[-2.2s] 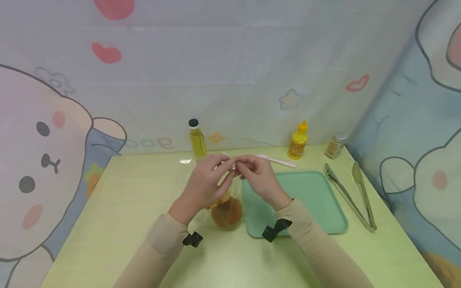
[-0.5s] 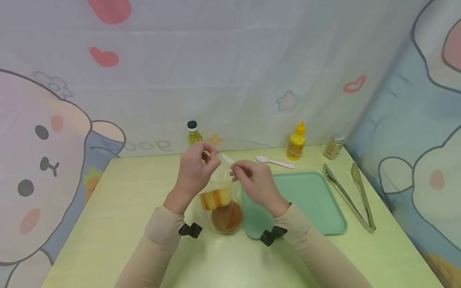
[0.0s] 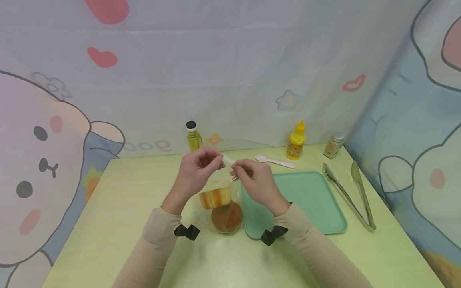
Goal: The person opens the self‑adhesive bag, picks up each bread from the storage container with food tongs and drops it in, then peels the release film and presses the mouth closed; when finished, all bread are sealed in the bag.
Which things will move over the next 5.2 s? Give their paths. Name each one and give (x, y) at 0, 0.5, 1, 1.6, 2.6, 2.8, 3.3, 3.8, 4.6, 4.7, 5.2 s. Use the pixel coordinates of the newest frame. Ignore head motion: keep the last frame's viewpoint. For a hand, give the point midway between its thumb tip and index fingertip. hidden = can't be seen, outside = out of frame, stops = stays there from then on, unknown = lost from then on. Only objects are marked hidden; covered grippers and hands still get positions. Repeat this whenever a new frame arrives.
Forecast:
thin clear release film strip: (227, 168) (223, 170) (212, 167) (197, 163) (165, 164) (156, 167) (146, 174) (147, 184) hidden hidden hidden
left hand: (221, 159) (219, 165) (208, 162) (188, 160) (149, 161) (143, 162) (135, 168) (139, 177) (185, 165) (194, 163) (190, 166)
right hand: (232, 167) (231, 167) (233, 166) (237, 165) (239, 164) (239, 164) (239, 165) (238, 166) (236, 167) (236, 167) (244, 161)

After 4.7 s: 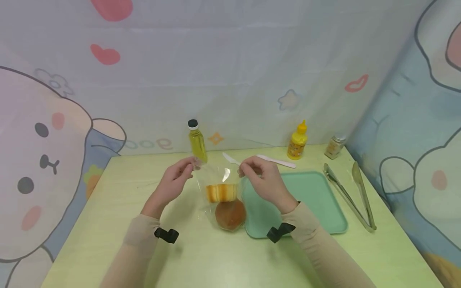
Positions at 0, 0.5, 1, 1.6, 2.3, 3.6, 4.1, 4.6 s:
left hand: (196, 162) (191, 165) (191, 168) (195, 168) (191, 163) (192, 171) (195, 171) (201, 168)
right hand: (238, 166) (246, 160) (247, 158) (241, 163) (248, 159) (256, 168) stops

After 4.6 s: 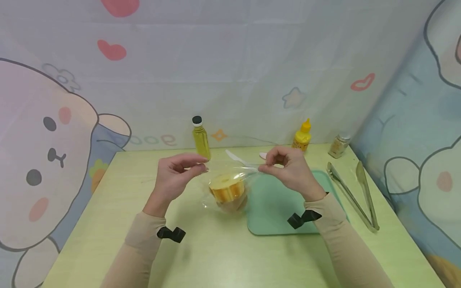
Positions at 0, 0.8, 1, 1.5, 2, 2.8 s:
clear plastic bag with bread: (228, 190) (227, 203) (226, 202) (215, 192) (219, 198) (216, 202)
left hand: (205, 164) (218, 173) (218, 174) (205, 163) (201, 166) (199, 165)
right hand: (260, 166) (218, 174) (218, 175) (234, 180) (240, 176) (233, 172)

